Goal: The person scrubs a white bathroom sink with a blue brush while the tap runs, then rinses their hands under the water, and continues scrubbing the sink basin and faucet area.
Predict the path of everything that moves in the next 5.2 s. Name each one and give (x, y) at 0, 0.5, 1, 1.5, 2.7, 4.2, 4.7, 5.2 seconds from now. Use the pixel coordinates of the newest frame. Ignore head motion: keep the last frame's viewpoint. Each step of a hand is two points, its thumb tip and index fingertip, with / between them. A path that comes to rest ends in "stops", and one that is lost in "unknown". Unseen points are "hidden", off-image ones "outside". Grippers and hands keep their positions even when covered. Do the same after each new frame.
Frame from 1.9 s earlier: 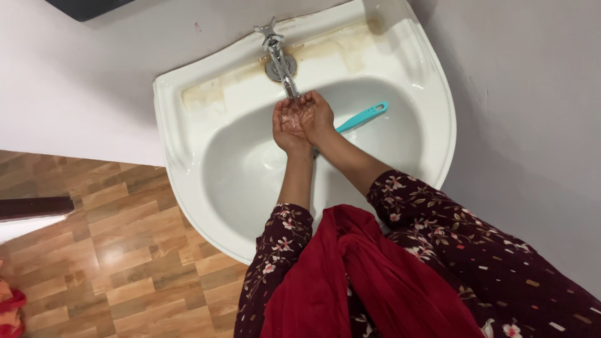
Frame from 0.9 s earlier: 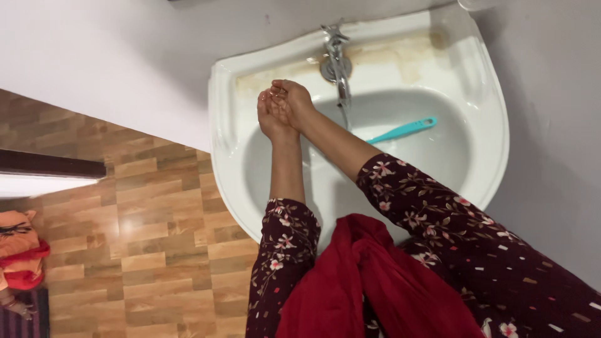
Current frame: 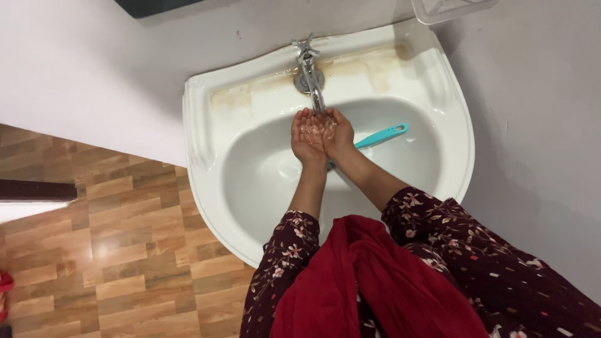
turquoise scrub brush: (366, 142) (366, 142) (366, 142) (366, 142) (366, 142) (366, 142) (366, 142) (347, 153)
left hand: (295, 125)/(300, 113) (295, 126)/(303, 115) (325, 99)/(332, 91) (311, 103)/(317, 94) (289, 123)/(295, 113) (222, 141)/(228, 133) (243, 143)/(245, 138) (263, 147)/(264, 140)
right hand: (334, 111)/(330, 113) (334, 112)/(333, 116) (366, 92)/(361, 93) (335, 86)/(325, 87) (334, 109)/(319, 109) (286, 58)/(296, 49) (343, 107)/(347, 95) (364, 163)/(349, 150)

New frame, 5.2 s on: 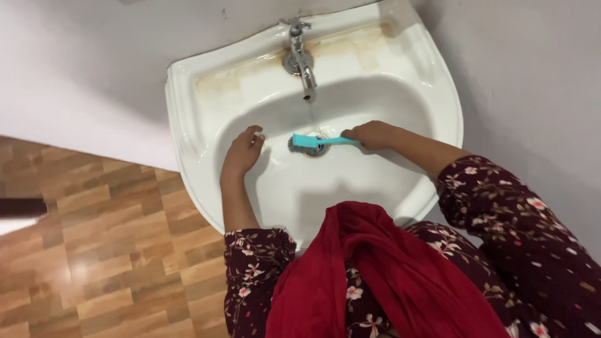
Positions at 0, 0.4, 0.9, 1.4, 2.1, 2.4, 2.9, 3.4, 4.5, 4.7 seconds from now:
turquoise scrub brush: (342, 140) (388, 108) (377, 50) (392, 47) (413, 60) (402, 71) (422, 44) (370, 44) (378, 39) (385, 55)
left hand: (261, 138)/(260, 130) (268, 144)/(266, 136) (276, 146)/(272, 139) (279, 149)/(275, 140) (282, 149)/(277, 140) (282, 147)/(277, 138) (281, 146)/(276, 137) stops
right hand: (361, 147)/(344, 136) (414, 112)/(403, 102) (398, 58)/(386, 48) (409, 55)/(398, 47) (428, 64)/(415, 54) (426, 71)/(413, 62) (436, 48)/(426, 40) (392, 49)/(380, 40) (395, 45)/(383, 36) (396, 56)/(384, 49)

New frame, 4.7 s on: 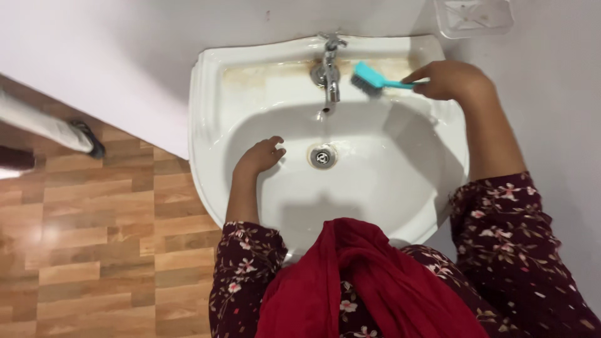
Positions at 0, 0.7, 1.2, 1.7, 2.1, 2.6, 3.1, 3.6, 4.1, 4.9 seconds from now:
turquoise scrub brush: (402, 85) (368, 108) (323, 154) (295, 139) (249, 137) (193, 131) (197, 110) (195, 113) (197, 118) (263, 95)
left hand: (283, 151)/(280, 143) (290, 151)/(291, 142) (324, 157)/(322, 136) (295, 141)/(289, 110) (250, 139)/(245, 119) (205, 126)/(206, 107) (207, 112)/(208, 92) (209, 110)/(210, 92) (207, 110)/(207, 93) (273, 94)/(283, 75)
right hand: (413, 89)/(403, 80) (368, 121)/(365, 97) (306, 181)/(315, 153) (313, 185)/(305, 164) (307, 201)/(303, 195) (310, 213)/(304, 209) (311, 224)/(305, 222) (312, 227)/(305, 225) stops

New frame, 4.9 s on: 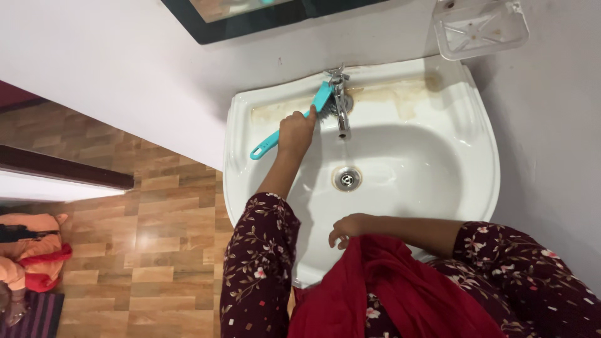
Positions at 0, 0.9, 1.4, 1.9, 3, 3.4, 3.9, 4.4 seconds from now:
turquoise scrub brush: (294, 123) (282, 112) (262, 132) (298, 136) (305, 148) (305, 137) (323, 169) (333, 160)
left hand: (303, 122)/(312, 104) (301, 108)/(311, 97) (279, 123)/(282, 117) (308, 130)/(312, 115) (316, 142)/(312, 125) (315, 133)/(311, 117) (326, 163)/(318, 139) (336, 151)/(338, 140)
right hand: (342, 249)/(335, 246) (343, 250)/(335, 245) (343, 248)/(334, 244) (342, 247)/(333, 243) (342, 248)/(335, 244) (341, 246)/(332, 241) (331, 215)/(329, 200) (328, 192)/(341, 167)

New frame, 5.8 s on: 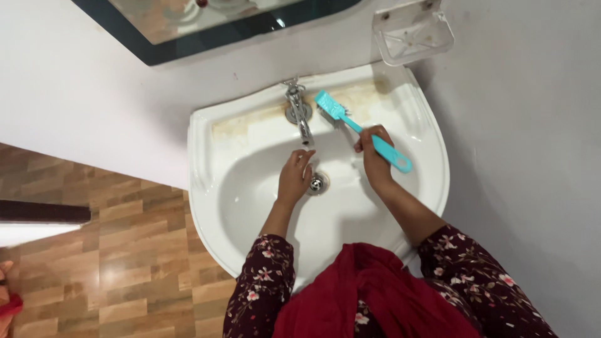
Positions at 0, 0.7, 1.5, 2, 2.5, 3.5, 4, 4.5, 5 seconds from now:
turquoise scrub brush: (362, 131) (357, 100) (358, 94) (381, 84) (393, 85) (364, 93) (356, 97) (363, 93) (378, 89)
left hand: (309, 168)/(312, 152) (308, 202)/(310, 190) (310, 202)/(311, 188) (308, 204)/(307, 191) stops
right hand: (361, 133)/(362, 143) (358, 94)/(360, 100) (359, 85)/(364, 91) (380, 76)/(381, 81) (385, 78)/(387, 81) (361, 85)/(368, 92) (352, 92)/(361, 97) (360, 86)/(369, 92) (368, 82)/(377, 88)

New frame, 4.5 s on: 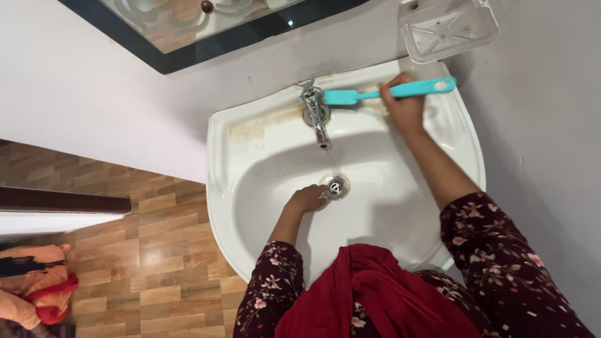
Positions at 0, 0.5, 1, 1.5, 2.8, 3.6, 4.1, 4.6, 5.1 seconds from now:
turquoise scrub brush: (388, 92) (405, 88) (375, 114) (343, 155) (341, 131) (344, 133) (337, 148) (346, 130) (342, 152)
right hand: (385, 84)/(395, 91) (395, 80)/(405, 87) (362, 121)/(375, 112) (331, 176)/(338, 158) (324, 140)/(332, 123) (339, 144)/(338, 138) (332, 146)/(333, 140) (340, 138)/(341, 130) (336, 154)/(337, 147)

